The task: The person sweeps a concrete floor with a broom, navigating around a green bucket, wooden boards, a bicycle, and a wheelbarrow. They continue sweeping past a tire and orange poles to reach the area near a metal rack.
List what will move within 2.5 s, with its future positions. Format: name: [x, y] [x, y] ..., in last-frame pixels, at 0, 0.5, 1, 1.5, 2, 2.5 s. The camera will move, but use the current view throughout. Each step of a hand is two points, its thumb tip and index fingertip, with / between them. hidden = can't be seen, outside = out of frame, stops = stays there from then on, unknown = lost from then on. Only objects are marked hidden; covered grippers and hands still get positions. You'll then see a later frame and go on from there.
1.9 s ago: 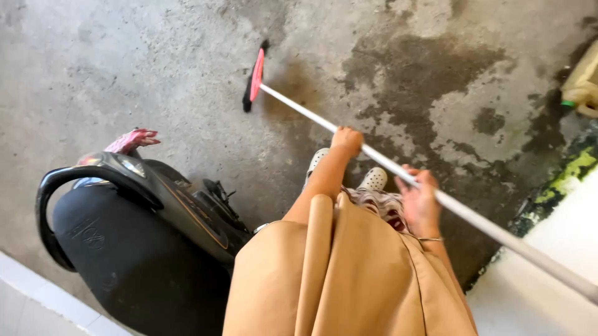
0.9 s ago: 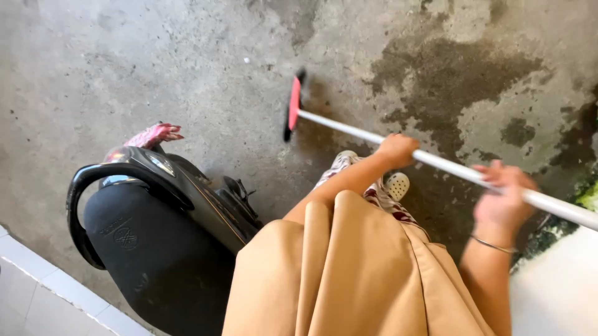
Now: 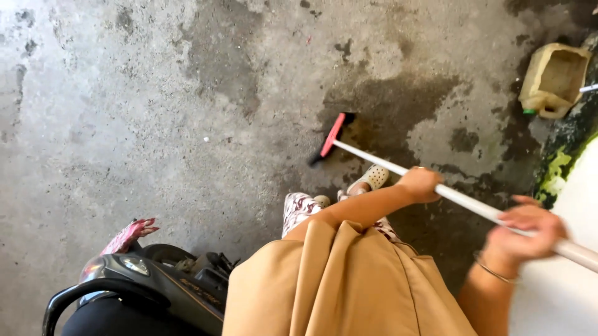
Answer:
broom with pink head and white handle: [391, 166] [332, 135] [480, 108] [367, 66] [424, 42] [314, 31]
left hand: [436, 192]/[436, 187] [356, 152]/[356, 148] [515, 155]/[521, 149] [391, 100]/[391, 96] [479, 67]/[483, 60] [347, 62]/[347, 58]
right hand: [559, 219]/[525, 229] [424, 163]/[414, 159] outside [457, 86]/[449, 92] outside [397, 22]/[389, 30]

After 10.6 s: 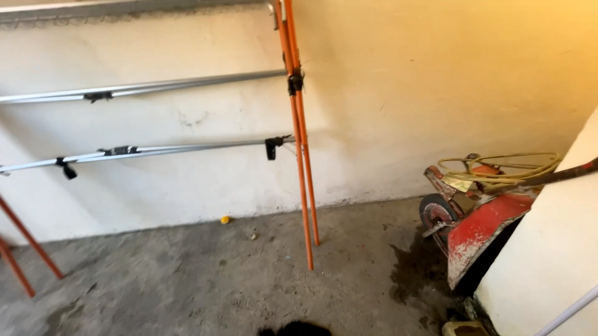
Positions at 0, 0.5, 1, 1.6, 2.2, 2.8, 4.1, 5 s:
broom with pink head and white handle: hidden outside outside outside [333, 310] [306, 281] [315, 249] [373, 221]

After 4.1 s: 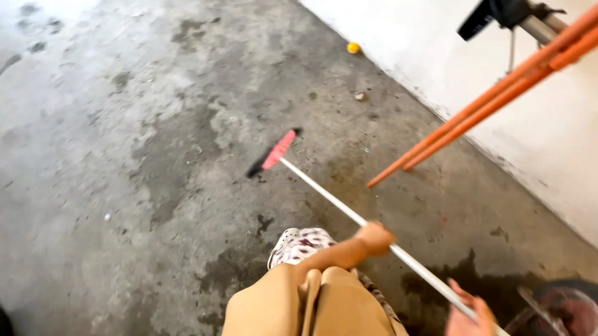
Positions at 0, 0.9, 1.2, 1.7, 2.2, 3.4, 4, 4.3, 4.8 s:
broom with pink head and white handle: [355, 217] [447, 280] [471, 272] [328, 197] [393, 162] [302, 81] [429, 67] [372, 56] [362, 33]
left hand: [385, 248]/[384, 246] [490, 331]/[487, 326] [491, 314]/[494, 312] [349, 227]/[350, 223] [411, 204]/[410, 201] [326, 117]/[321, 110] [444, 111]/[443, 113] [394, 92]/[394, 92] [387, 66]/[387, 67]
right hand: [483, 301]/[467, 304] outside outside [412, 254]/[402, 254] [465, 206]/[457, 206] [372, 105]/[366, 102] [496, 84]/[485, 89] [460, 76]/[457, 79] [429, 22]/[421, 26]

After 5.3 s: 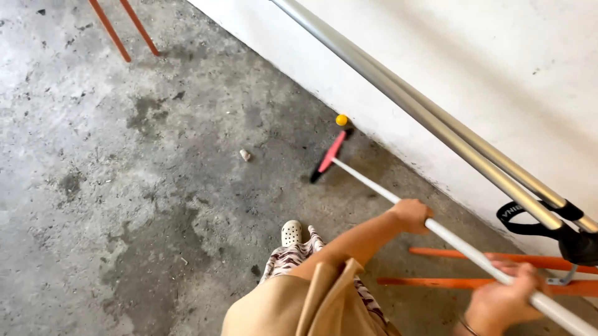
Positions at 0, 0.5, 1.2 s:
broom with pink head and white handle: [390, 196] [255, 220] outside
small crumpled whitish scrap: [245, 155] [197, 172] [226, 265]
left hand: [428, 230]/[426, 222] [287, 237]/[285, 232] outside
right hand: [524, 270]/[507, 284] [353, 249]/[348, 249] outside

